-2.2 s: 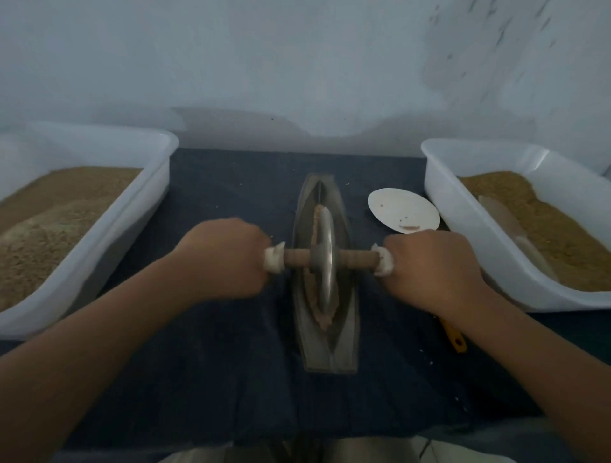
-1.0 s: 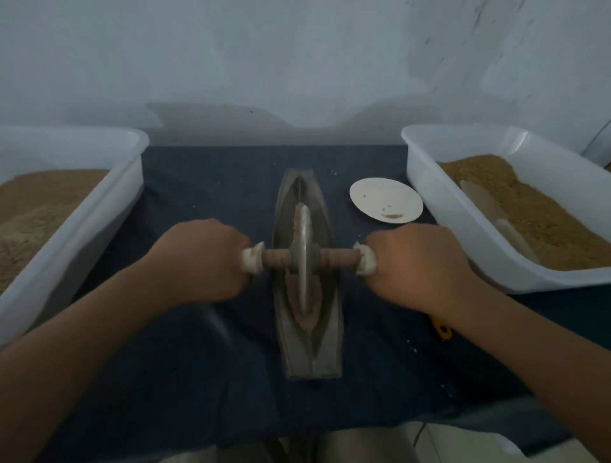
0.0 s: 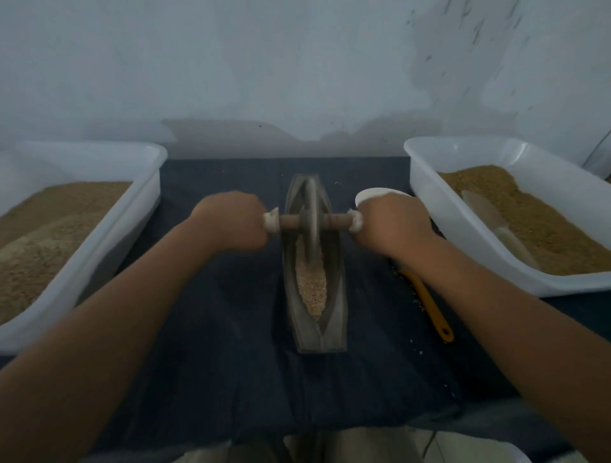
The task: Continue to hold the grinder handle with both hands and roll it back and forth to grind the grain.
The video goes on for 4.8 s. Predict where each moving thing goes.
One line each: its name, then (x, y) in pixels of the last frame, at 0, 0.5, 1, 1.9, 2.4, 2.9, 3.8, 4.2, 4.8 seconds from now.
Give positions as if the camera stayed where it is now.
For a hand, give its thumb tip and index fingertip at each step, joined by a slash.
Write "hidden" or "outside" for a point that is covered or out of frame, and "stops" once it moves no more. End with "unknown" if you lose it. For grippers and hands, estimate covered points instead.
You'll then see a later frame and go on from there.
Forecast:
metal grinding wheel with wrapped handles: (312, 221) (308, 205) (307, 213) (316, 256) (308, 224) (306, 207) (309, 255) (308, 246) (316, 253)
left hand: (264, 233)/(249, 233) (266, 215)/(250, 218) (267, 222)/(246, 226) (254, 267)/(235, 267) (264, 229)/(245, 231) (263, 217)/(246, 220) (254, 267)/(231, 270) (257, 257)/(237, 258) (252, 266)/(239, 260)
right hand: (354, 218)/(370, 228) (343, 204)/(362, 212) (348, 211)/(366, 221) (355, 247)/(381, 263) (349, 225)/(364, 236) (342, 210)/(359, 218) (355, 248)/(380, 259) (351, 232)/(373, 248) (356, 247)/(380, 261)

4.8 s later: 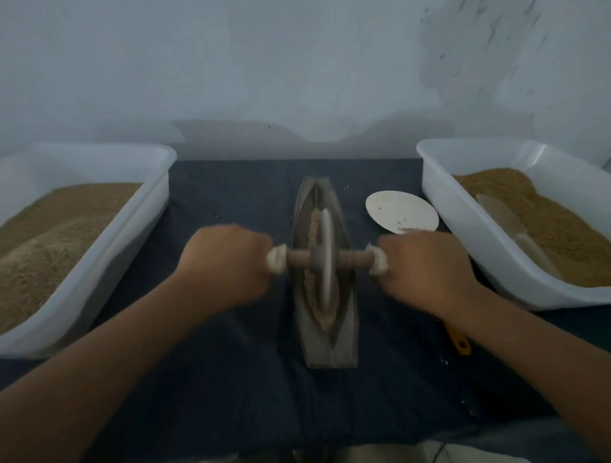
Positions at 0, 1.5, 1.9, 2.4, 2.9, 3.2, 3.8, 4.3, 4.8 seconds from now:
metal grinding wheel with wrapped handles: (326, 259) (325, 210) (330, 252) (325, 269) (328, 256) (322, 211) (324, 214) (325, 222) (327, 231)
left hand: (260, 272)/(247, 266) (277, 219)/(264, 220) (269, 259)/(252, 259) (262, 278)/(242, 278) (267, 268)/(250, 265) (279, 219)/(262, 225) (278, 224)/(260, 225) (276, 231)/(258, 232) (274, 239)/(257, 241)
right hand: (367, 253)/(392, 268) (357, 205)/(374, 223) (367, 252)/(389, 267) (373, 266)/(396, 278) (367, 251)/(392, 269) (358, 206)/(377, 219) (357, 206)/(376, 224) (358, 212)/(378, 231) (359, 223)/(380, 242)

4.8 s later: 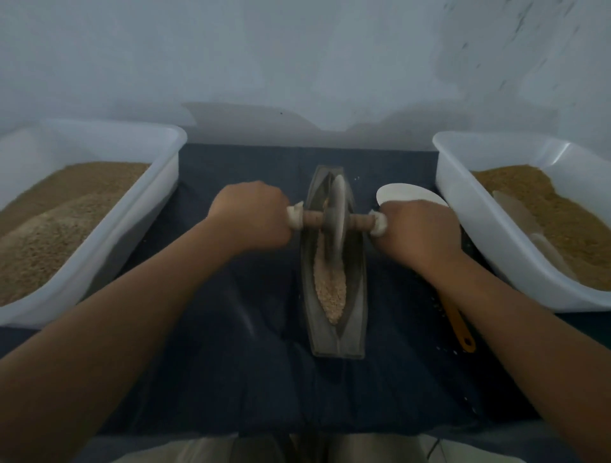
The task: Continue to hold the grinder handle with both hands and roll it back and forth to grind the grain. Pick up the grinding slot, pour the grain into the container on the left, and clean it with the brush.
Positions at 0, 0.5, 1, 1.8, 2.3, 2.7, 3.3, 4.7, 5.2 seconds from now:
metal grinding wheel with wrapped handles: (337, 220) (338, 232) (338, 238) (263, 166) (227, 199) (231, 203) stops
boat-shaped metal grinding trough: (333, 264) (333, 264) (333, 264) (333, 264) (333, 264) (333, 264) (352, 266) outside outside
orange-handled brush: (453, 313) (453, 313) (453, 313) (453, 313) (453, 313) (453, 313) (453, 313) (420, 239) (12, 53)
left hand: (282, 225)/(266, 227) (279, 241)/(263, 241) (281, 246)/(269, 241) (261, 215)/(245, 227) (235, 232)/(231, 252) (237, 238)/(211, 237) (278, 227)/(267, 229) outside outside
right hand: (370, 214)/(390, 234) (372, 226)/(397, 245) (380, 249)/(395, 259) (417, 164)/(442, 74) (373, 248)/(373, 256) (345, 251)/(341, 266) (358, 265)/(355, 276) (430, 251)/(430, 268) (186, 114)/(154, 105)

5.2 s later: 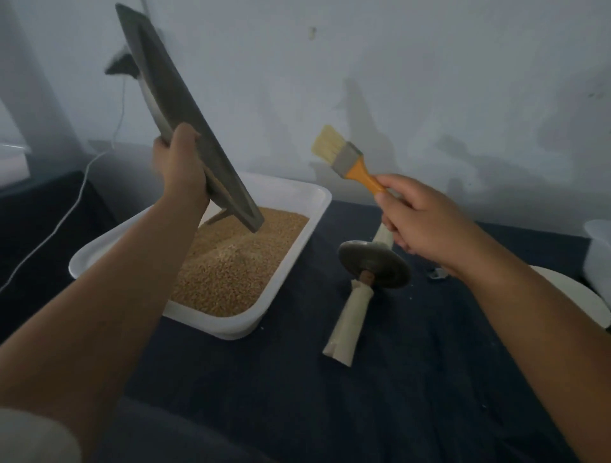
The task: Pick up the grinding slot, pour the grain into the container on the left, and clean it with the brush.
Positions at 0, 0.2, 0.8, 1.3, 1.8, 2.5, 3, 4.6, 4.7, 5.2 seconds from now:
boat-shaped metal grinding trough: (186, 124) (195, 108) (218, 104) (230, 114) (239, 115) (241, 106) (258, 102) (425, 197) (487, 270) (514, 364)
orange-handled brush: (357, 170) (328, 168) (274, 75) (245, 60) (264, 56) (278, 208) (274, 170) (527, 187) (541, 217) (552, 312)
left hand: (193, 135)/(188, 136) (202, 127)/(192, 122) (223, 104)/(212, 106) (231, 102)/(228, 111) (238, 106)/(230, 112) (246, 99)/(234, 96) (269, 102)/(248, 94) (407, 144)/(430, 160) (466, 209)/(510, 233) (510, 316)/(541, 344)
right hand: (378, 192)/(363, 185) (344, 181)/(341, 185) (294, 111)/(289, 109) (271, 92)/(265, 91) (290, 81)/(282, 91) (306, 200)/(313, 214) (306, 173)/(307, 190) (518, 220)/(515, 239) (535, 247)/(513, 259) (528, 348)/(523, 344)

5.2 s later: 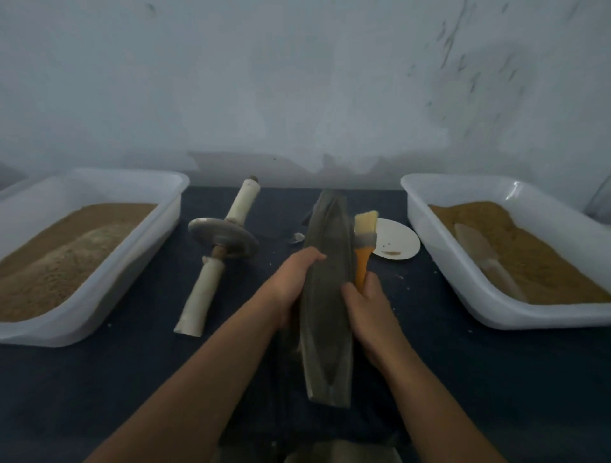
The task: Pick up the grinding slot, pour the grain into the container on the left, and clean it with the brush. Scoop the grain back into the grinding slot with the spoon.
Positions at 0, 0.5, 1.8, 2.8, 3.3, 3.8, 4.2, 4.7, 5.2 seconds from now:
orange-handled brush: (363, 250) (348, 247) (384, 268) (383, 278) stops
clear plastic scoop: (479, 249) (479, 249) (479, 249) (497, 232) (506, 271) (455, 233) (441, 206) (462, 211) (338, 242)
left hand: (325, 259)/(343, 275) (300, 265)/(292, 285) (296, 252)/(285, 286) (294, 256)/(284, 285) stops
right hand: (343, 282)/(343, 280) (339, 279)/(342, 283) (386, 281)/(406, 282) (529, 242)/(560, 252) (516, 276)/(553, 287) (452, 245)/(460, 236) (449, 220)/(456, 227) (481, 228)/(496, 247) (364, 245)/(376, 253)

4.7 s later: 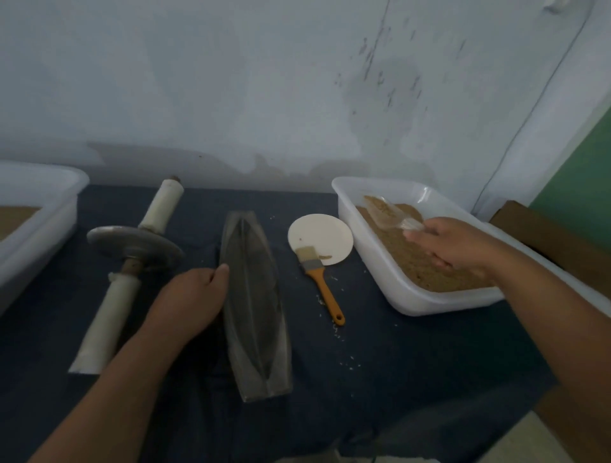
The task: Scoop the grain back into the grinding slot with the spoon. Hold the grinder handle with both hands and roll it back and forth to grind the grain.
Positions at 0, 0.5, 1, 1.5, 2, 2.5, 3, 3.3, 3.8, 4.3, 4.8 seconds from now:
metal grinding wheel with wrapped handles: (136, 246) (136, 246) (136, 246) (136, 246) (136, 246) (138, 248) (165, 218) (247, 245) (256, 285) (257, 289) (252, 258)
clear plastic scoop: (389, 215) (278, 248) (289, 300) (313, 252) (396, 242) stops
left hand: (226, 262)/(218, 297) (225, 264)/(219, 299) (224, 263)/(217, 295) (233, 267)/(219, 299) (226, 271)/(214, 300) (135, 297)/(82, 292) (137, 276)/(119, 279) (185, 274)/(180, 263) (202, 304)/(193, 297) (197, 304)/(183, 309) (207, 270)/(192, 270)
right hand: (404, 230)/(416, 246) (303, 250)/(314, 257) (314, 293)/(336, 293) (344, 267)/(362, 266) (404, 253)/(420, 244) (361, 204)/(360, 200) (261, 226)/(251, 182) (286, 248)/(291, 239) (286, 288)/(299, 289) (295, 295)/(306, 294) (286, 261)/(296, 264)

